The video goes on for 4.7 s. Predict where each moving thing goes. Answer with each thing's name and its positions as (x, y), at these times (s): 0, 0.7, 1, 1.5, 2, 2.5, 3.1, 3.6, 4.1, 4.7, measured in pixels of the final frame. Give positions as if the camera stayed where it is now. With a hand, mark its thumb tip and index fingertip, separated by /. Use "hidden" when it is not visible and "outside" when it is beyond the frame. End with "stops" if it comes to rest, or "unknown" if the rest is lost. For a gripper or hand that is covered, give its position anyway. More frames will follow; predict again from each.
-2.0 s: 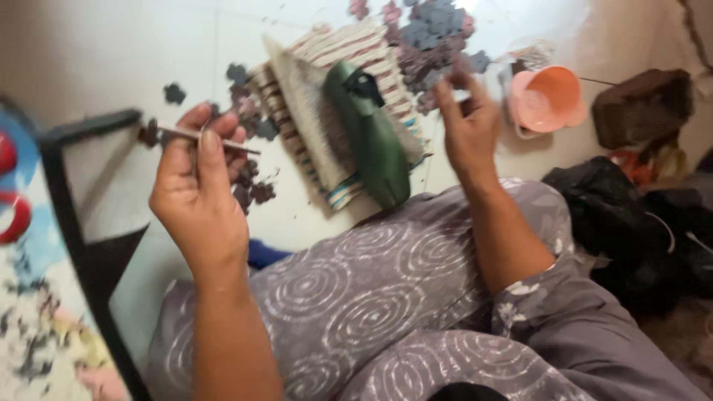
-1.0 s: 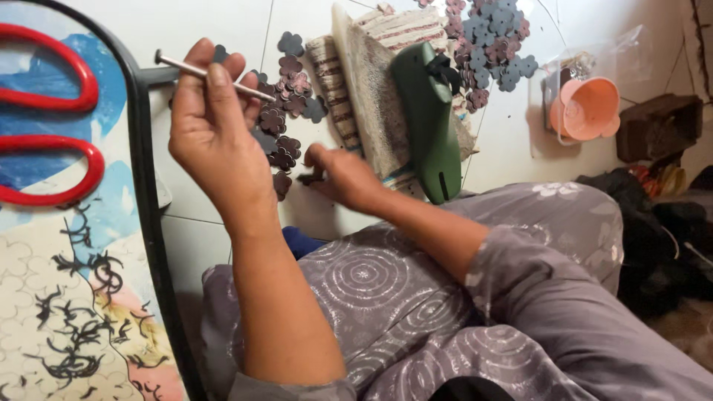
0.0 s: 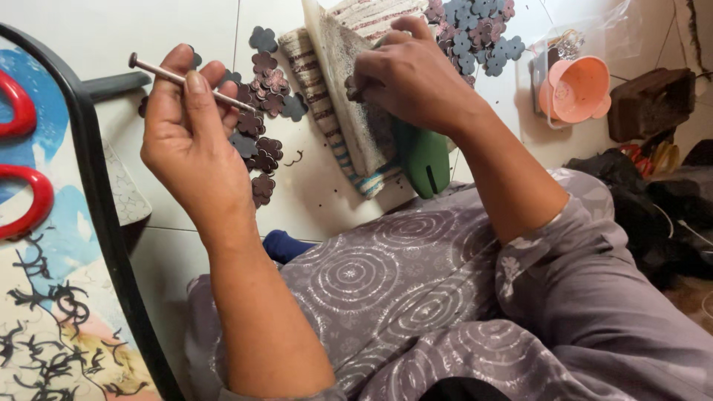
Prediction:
long metal nail punch: (195, 85) (181, 81) (177, 85) (206, 86) (301, 88) (318, 77) (327, 78) (335, 74) (352, 70) hidden
green plastic shoe last: (421, 145) (421, 145) (421, 145) (421, 145) (414, 106) (442, 77) (442, 73) (443, 73) (456, 64) (424, 71)
brown leather flower cutout: hidden hidden (259, 173) (374, 141) stops
left hand: (193, 78)/(187, 53) (180, 76)/(168, 51) (177, 80)/(167, 53) (209, 79)/(201, 52) (302, 84)/(302, 68) (325, 74)/(316, 58) (335, 74)/(326, 59) (342, 74)/(340, 63) (354, 78)/(350, 65) (357, 72)/(351, 60)
right hand: (365, 92)/(367, 90) (280, 187)/(279, 183) (266, 196)/(261, 191) (382, 128)/(375, 137) (391, 164)/(443, 87) (417, 131)/(454, 77) (418, 131)/(455, 79) (417, 134)/(457, 78) (435, 141)/(472, 60) (417, 155)/(455, 69)

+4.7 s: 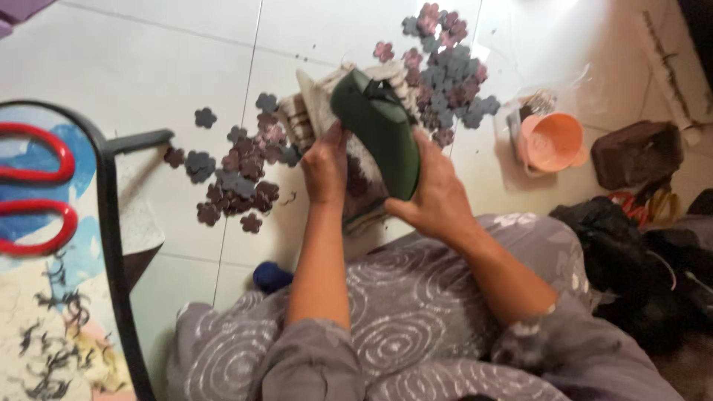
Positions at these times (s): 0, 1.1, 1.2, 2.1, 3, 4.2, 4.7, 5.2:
long metal nail punch: hidden (344, 125) (343, 125) (331, 129) (326, 162) (353, 163) hidden hidden
green plastic shoe last: (381, 134) (388, 131) (376, 145) (385, 165) (430, 148) (543, 162) (404, 198) (387, 193)
left hand: (344, 129)/(339, 120) (346, 135)/(343, 130) (347, 137)/(341, 139) (332, 135)/(330, 130) (332, 163)/(328, 159) (352, 168)/(348, 157) (352, 169)/(352, 153) (355, 167)/(356, 155)
right hand: (390, 201)/(419, 129) (389, 192)/(403, 143) (389, 202)/(412, 137) (398, 218)/(415, 149) (407, 193)/(435, 141) (432, 234)/(472, 161) (409, 243)/(433, 165) (402, 235)/(425, 167)

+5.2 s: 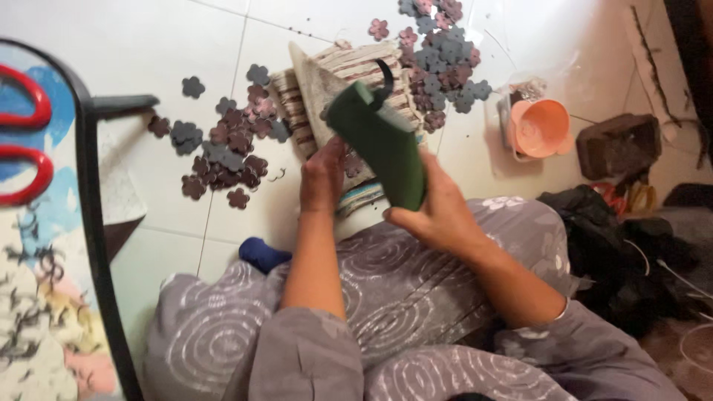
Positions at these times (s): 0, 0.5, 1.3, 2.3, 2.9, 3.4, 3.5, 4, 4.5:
long metal nail punch: hidden hidden (285, 136) (335, 157) (355, 161) hidden hidden hidden (360, 154)
green plastic shoe last: (381, 145) (376, 148) (387, 156) (416, 141) (414, 140) (386, 172) (384, 172) (382, 157) (407, 154)
left hand: (346, 146)/(347, 133) (343, 145)/(343, 135) (291, 127)/(296, 122) (341, 157)/(341, 153) (357, 167)/(355, 158) (356, 167)/(356, 158) (351, 170)/(354, 162) (357, 161)/(358, 151) (360, 162)/(359, 155)
right hand: (391, 210)/(416, 143) (385, 207)/(408, 142) (400, 209)/(413, 145) (407, 188)/(430, 142) (406, 191)/(431, 138) (403, 226)/(413, 168) (396, 232)/(414, 162) (395, 220)/(418, 150) (403, 216)/(419, 154)

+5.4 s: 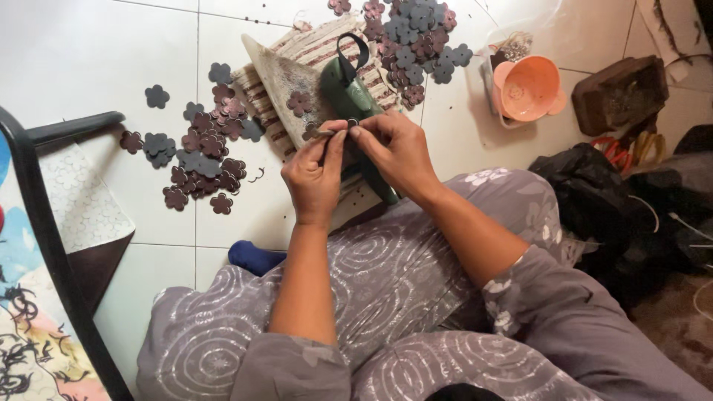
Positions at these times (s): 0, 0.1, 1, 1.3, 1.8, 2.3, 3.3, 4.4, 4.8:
long metal nail punch: (328, 131) (326, 128) (257, 131) (186, 119) (166, 123) (142, 131) (108, 142) (139, 138) (150, 138)
brown leather flower cutout: hidden hidden hidden hidden hidden hidden (235, 168) (298, 98) (296, 102)
left hand: (338, 135)/(337, 129) (331, 128)/(336, 123) (264, 137)/(266, 123) (197, 117)/(197, 100) (175, 123)/(177, 106) (138, 128)/(151, 111) (110, 138)/(106, 124) (143, 134)/(138, 121) (151, 132)/(148, 118)
right hand: (356, 132)/(362, 128) (361, 128)/(361, 132) (330, 145)/(334, 140) (327, 141)/(317, 127) (319, 109)/(310, 98) (307, 97)/(303, 91) (233, 188)/(237, 156) (308, 93)/(295, 77) (309, 103)/(301, 96)

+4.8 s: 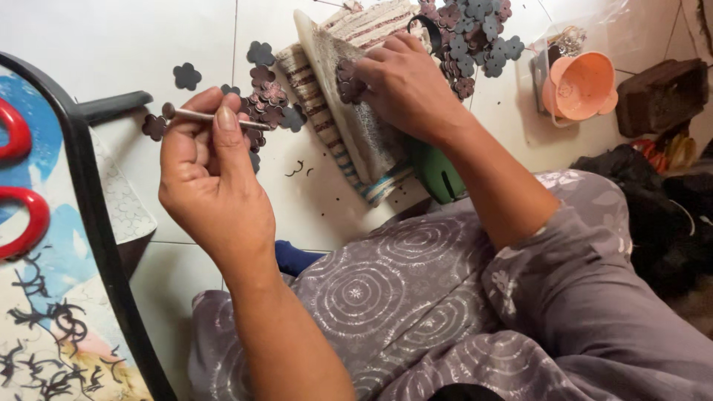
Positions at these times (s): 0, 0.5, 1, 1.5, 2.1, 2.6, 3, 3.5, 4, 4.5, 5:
long metal nail punch: (219, 119) (266, 114) (339, 116) (354, 128) (371, 129) (376, 125) (378, 122) (380, 119) (383, 119) (366, 119) (395, 120)
green plastic shoe last: (430, 156) (430, 156) (417, 108) (443, 84) (448, 94) (576, 78) (449, 141) outside outside (462, 109) (504, 117)
brown leather flower cutout: (352, 87) (374, 137) (388, 137) (388, 137) (388, 137) (388, 137) (388, 137) (388, 137) (388, 137) (391, 134) (429, 120)
left hand: (224, 112)/(217, 95) (272, 110)/(270, 92) (353, 119)/(348, 105) (364, 129)/(361, 125) (374, 133)/(373, 126) (378, 131)/(375, 119) (374, 129)/(375, 119) (381, 130)/(377, 114) (382, 127)/(378, 113) (373, 122)/(371, 113) (402, 123)/(401, 115)
right hand: (366, 89)/(358, 81) (370, 116)/(367, 115) (406, 164)/(450, 89) (425, 127)/(455, 82) (416, 149)/(458, 82) (475, 184)/(521, 91) (436, 201)/(458, 120) (502, 194)/(567, 111) (461, 199)/(489, 170) (419, 150)/(454, 86) (423, 126)/(427, 124)

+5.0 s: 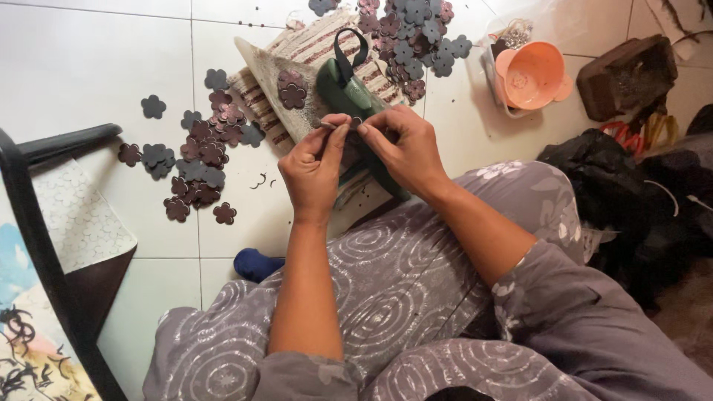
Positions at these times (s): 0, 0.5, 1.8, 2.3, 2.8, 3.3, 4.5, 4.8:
long metal nail punch: (334, 127) (256, 128) (285, 128) (288, 130) (302, 124) (313, 118) (318, 116) (318, 114)
green plastic shoe last: (354, 102) (354, 102) (350, 111) (359, 102) (361, 101) (385, 48) (334, 96) (367, 96)
brown leather flower cutout: (356, 124) (393, 51) hidden hidden hidden hidden hidden hidden
left hand: (341, 129)/(340, 121) (255, 127)/(253, 114) (292, 126)/(292, 117) (294, 130)/(296, 122) (308, 129)/(307, 122) (316, 127)/(307, 116) stops
right hand: (363, 129)/(369, 127) (408, 70)/(414, 51) (360, 173)/(386, 86) (373, 161)/(388, 88) (370, 170)/(390, 92) (399, 167)/(418, 75) (388, 189)/(413, 105) (372, 176)/(389, 100)

